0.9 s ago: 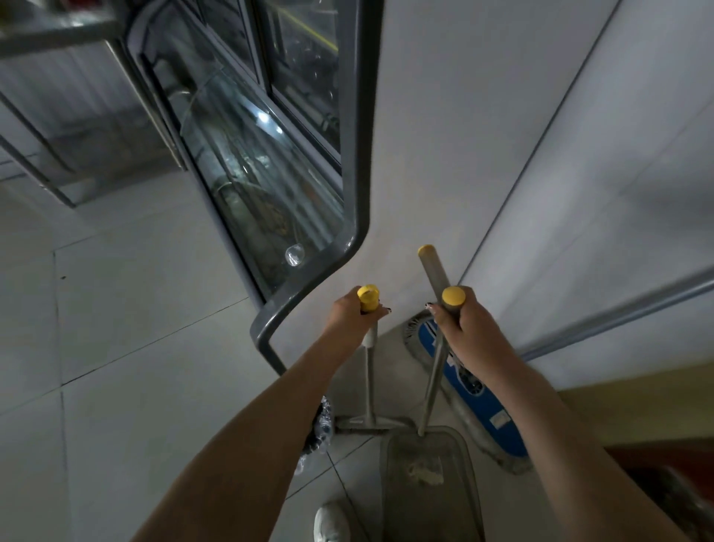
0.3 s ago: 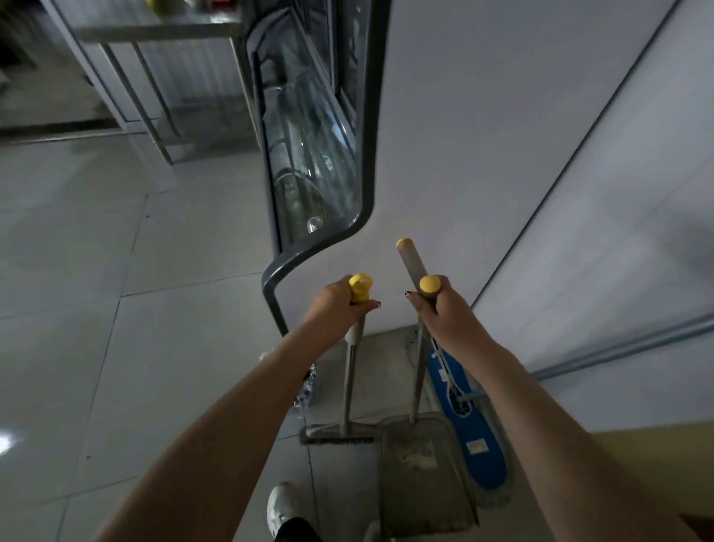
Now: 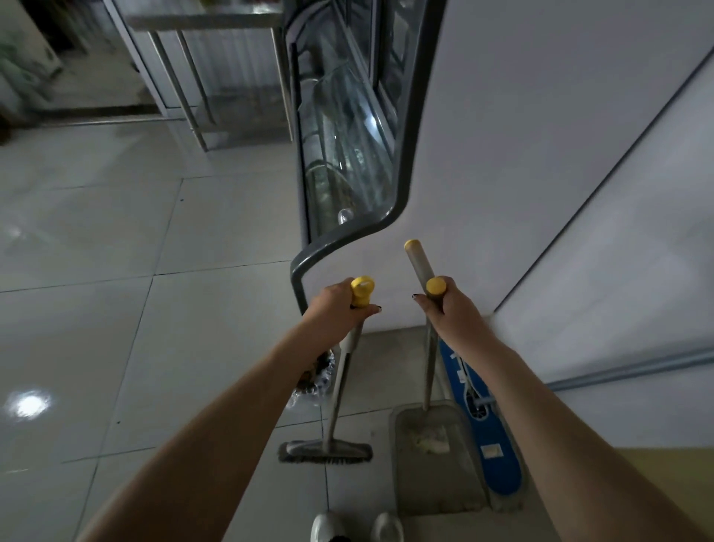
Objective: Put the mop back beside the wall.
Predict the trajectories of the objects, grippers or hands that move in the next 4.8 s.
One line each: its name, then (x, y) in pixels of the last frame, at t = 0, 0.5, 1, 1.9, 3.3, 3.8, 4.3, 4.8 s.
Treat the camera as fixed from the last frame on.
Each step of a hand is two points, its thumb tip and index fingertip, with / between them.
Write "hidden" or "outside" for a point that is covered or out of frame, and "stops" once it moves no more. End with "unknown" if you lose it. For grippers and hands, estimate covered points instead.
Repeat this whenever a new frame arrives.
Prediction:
gray broom with yellow hanging loop: (343, 374) (309, 388) (332, 368) (370, 350) (377, 298) (384, 259) (374, 250) (373, 256)
long-handled gray dustpan: (430, 428) (374, 379) (368, 355) (378, 342) (343, 372) (364, 351) (361, 347) (352, 346)
left hand: (378, 306)/(358, 303) (344, 325)/(322, 323) (358, 314)/(342, 310) (386, 304)/(374, 300) (357, 290)/(359, 284) (385, 304)/(358, 274) (383, 299)/(366, 271) (383, 299)/(373, 274)
right hand: (414, 295)/(426, 290) (394, 283)/(406, 278) (375, 271)/(384, 260) (385, 253)/(375, 265) (377, 271)/(383, 263) (378, 239)/(380, 230) (369, 237)/(371, 221) (366, 250)/(366, 229)

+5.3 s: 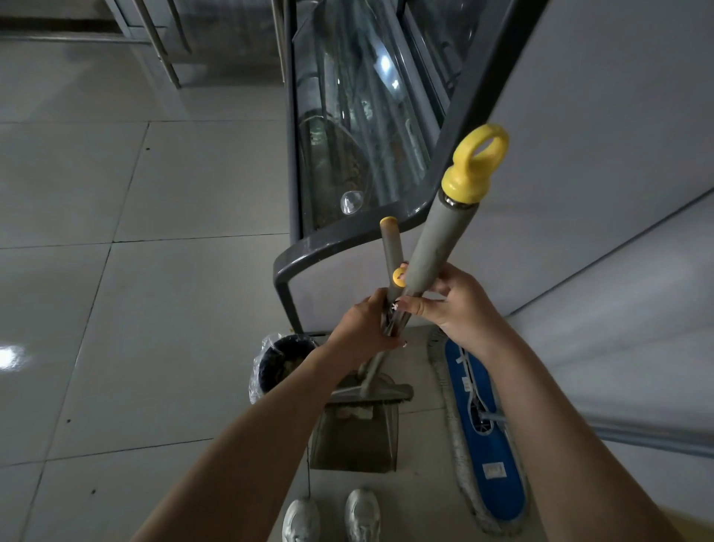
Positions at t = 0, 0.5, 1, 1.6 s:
long-handled gray dustpan: (356, 408) (358, 406) (362, 410) (365, 419)
right hand: (392, 302)/(398, 271) (396, 300)/(404, 263) (403, 313)/(408, 279) (402, 316)/(414, 271)

